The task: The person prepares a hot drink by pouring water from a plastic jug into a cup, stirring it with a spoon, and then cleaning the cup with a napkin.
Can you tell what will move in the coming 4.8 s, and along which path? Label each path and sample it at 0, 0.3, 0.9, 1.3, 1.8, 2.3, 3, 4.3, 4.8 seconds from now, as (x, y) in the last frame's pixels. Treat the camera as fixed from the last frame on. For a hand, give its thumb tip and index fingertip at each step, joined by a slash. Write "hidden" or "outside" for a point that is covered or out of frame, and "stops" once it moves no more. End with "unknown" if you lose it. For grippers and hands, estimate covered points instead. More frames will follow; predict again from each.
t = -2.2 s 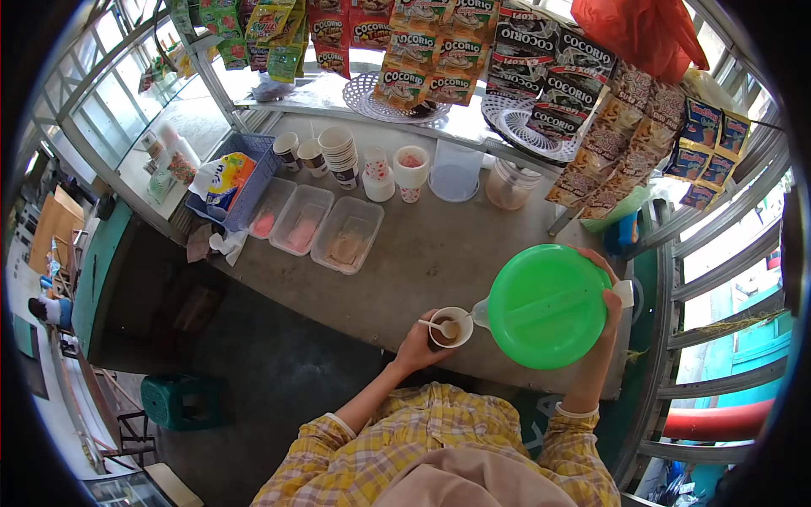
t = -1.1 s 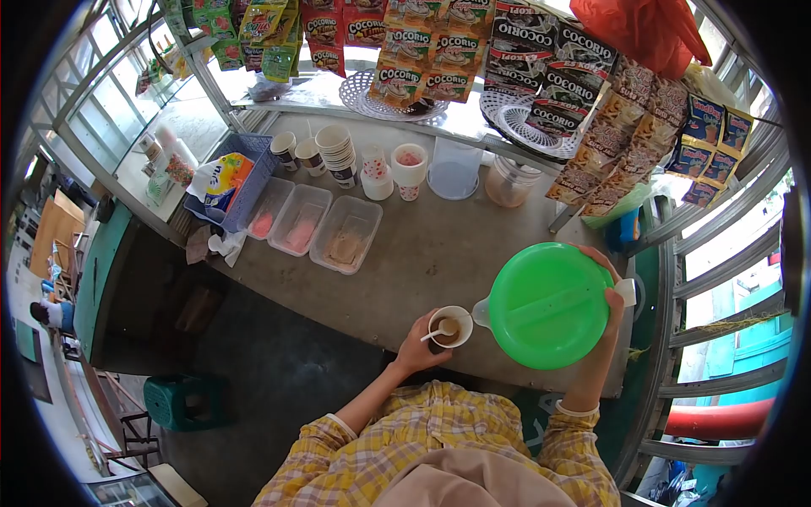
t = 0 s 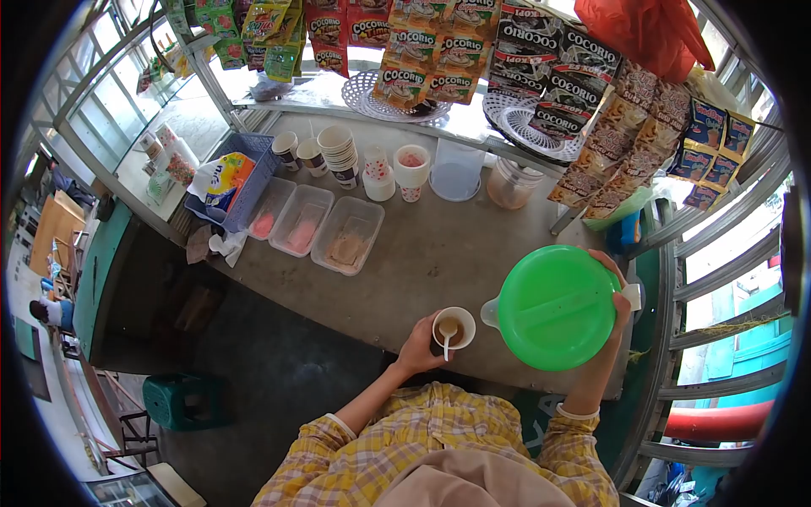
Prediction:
small white plastic spoon: (446, 341) (452, 343) (453, 343) (453, 342) (457, 341) (458, 341) (463, 339) (471, 333) (468, 333)

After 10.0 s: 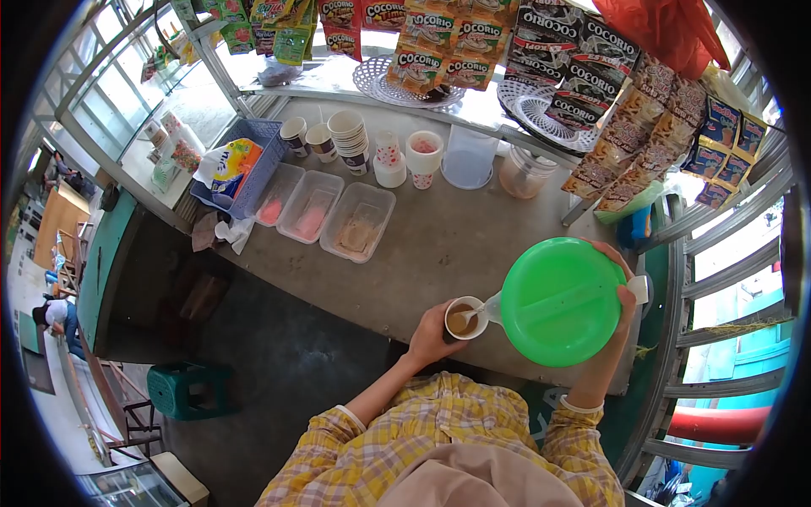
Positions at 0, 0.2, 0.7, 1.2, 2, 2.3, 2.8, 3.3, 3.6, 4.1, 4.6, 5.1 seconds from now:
plastic jug with green lid: (564, 302) (563, 302) (562, 302) (562, 301) (561, 302) (561, 304) (565, 303) (580, 304) (582, 306) (572, 309) (559, 312) (555, 313)
small white plastic spoon: (475, 312) (476, 311) (477, 309) (479, 304) (470, 300) (470, 300) (464, 298) (461, 305) stops

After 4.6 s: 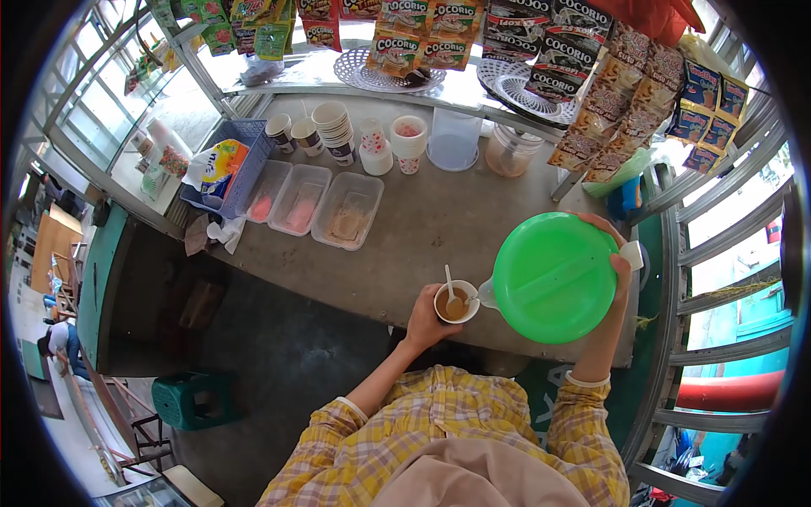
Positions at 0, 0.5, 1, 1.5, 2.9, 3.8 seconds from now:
left hand: (460, 323)/(445, 288) (459, 324)/(445, 288) (459, 324)/(445, 288) (458, 325)/(444, 288) (464, 321)/(447, 281) (474, 314)/(455, 274)

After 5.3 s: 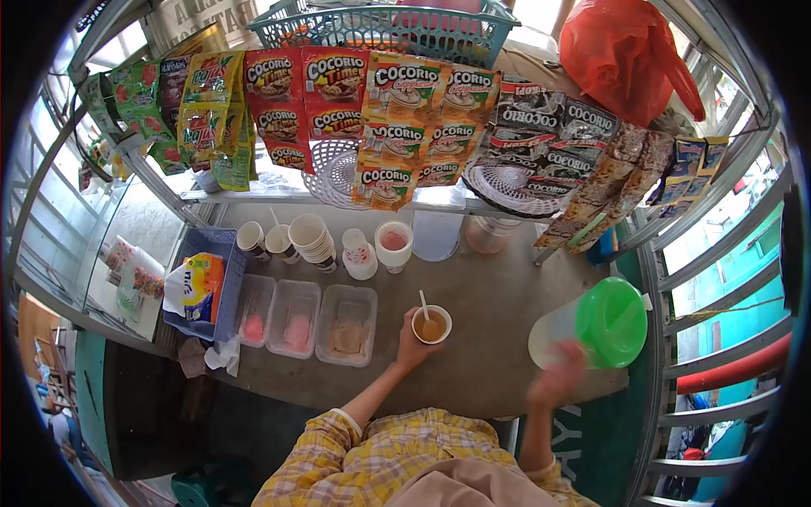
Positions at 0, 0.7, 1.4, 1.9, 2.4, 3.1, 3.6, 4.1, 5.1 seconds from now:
small white plastic spoon: (424, 307) (434, 335) (429, 324) (428, 332) (430, 334) (429, 334) (431, 333) (430, 326) (433, 333)
right hand: (542, 359)/(559, 340) (442, 330)/(442, 329) (435, 327)/(436, 325) (439, 332)/(438, 332) stops

